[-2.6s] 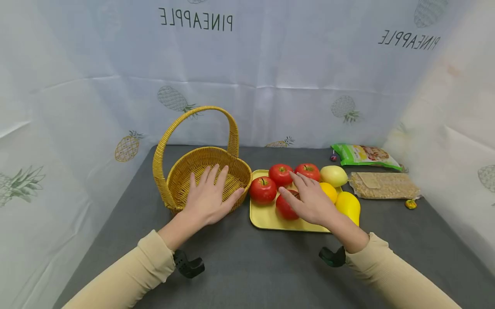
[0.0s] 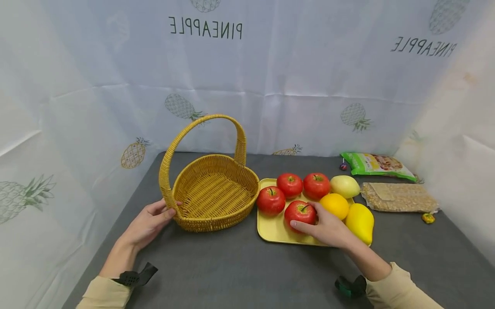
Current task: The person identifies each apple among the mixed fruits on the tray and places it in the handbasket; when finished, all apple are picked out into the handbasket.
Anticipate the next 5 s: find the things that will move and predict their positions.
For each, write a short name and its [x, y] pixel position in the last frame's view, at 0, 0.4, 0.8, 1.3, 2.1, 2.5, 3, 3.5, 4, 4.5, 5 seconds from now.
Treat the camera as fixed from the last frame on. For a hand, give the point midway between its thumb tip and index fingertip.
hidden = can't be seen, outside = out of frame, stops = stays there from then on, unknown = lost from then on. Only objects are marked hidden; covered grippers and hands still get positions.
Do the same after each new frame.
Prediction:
red apple: [300, 217] [299, 217] [303, 207] [292, 195] [266, 179] [260, 174] [247, 171] [241, 173] [233, 173] [222, 174] [218, 172]
right hand: [300, 215] [301, 215] [305, 205] [294, 191] [267, 175] [260, 169] [247, 167] [241, 169] [230, 170] [219, 172] [214, 171]

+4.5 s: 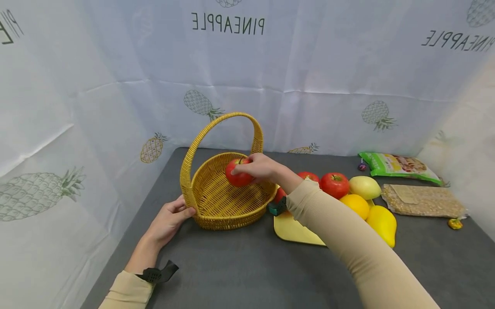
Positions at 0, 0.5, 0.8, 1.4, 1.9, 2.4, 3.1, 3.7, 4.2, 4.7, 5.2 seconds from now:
right hand: [236, 170] [231, 168] [228, 172] [230, 166] [240, 166] [254, 166] [271, 172] [285, 178] [295, 187] [289, 189] [286, 194]

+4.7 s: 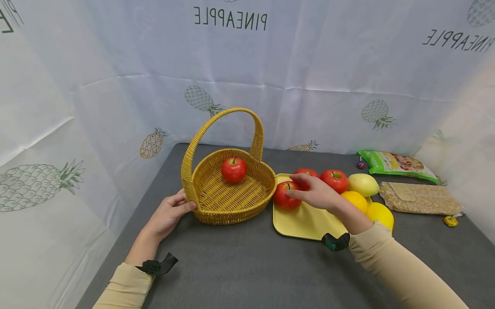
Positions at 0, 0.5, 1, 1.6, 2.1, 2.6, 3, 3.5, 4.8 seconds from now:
red apple: [288, 196] [288, 197] [287, 202] [288, 207] [290, 210] [288, 197] [280, 188] [265, 182] [242, 179]
right hand: [289, 186] [286, 190] [289, 199] [288, 205] [291, 207] [291, 194] [281, 186] [265, 178] [239, 177]

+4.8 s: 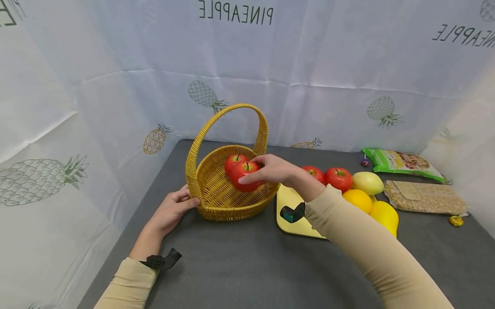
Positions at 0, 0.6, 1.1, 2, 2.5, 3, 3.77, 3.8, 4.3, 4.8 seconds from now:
red apple: [247, 176] [238, 172] [230, 172] [222, 175] [217, 179] stops
right hand: [243, 175] [234, 169] [226, 169] [217, 172] [212, 177] [212, 176] [214, 173] [214, 173] [217, 170] [226, 174]

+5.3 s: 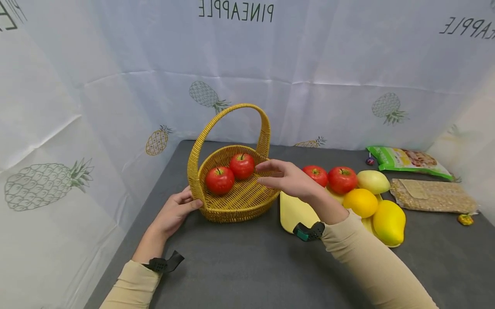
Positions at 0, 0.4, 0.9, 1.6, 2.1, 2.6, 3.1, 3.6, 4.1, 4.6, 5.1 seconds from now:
red apple: [316, 176] [316, 176] [316, 176] [314, 179] [312, 185] [306, 191] [306, 190] [301, 180] [294, 173] [278, 175] [264, 178]
right hand: [257, 177] [281, 180] [311, 175] [316, 173] [310, 178] [306, 186] [305, 187] [302, 177] [293, 172] [276, 173] [263, 176]

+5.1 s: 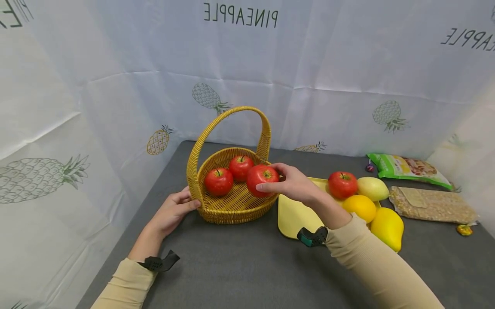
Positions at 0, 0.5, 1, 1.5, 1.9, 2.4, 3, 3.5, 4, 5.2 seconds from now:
red apple: [263, 180] [253, 187] [248, 191] [242, 196] [236, 198] [230, 200] stops
right hand: [262, 179] [252, 184] [246, 189] [240, 195] [234, 198] [228, 199] [232, 191] [243, 187] [257, 183] [307, 178]

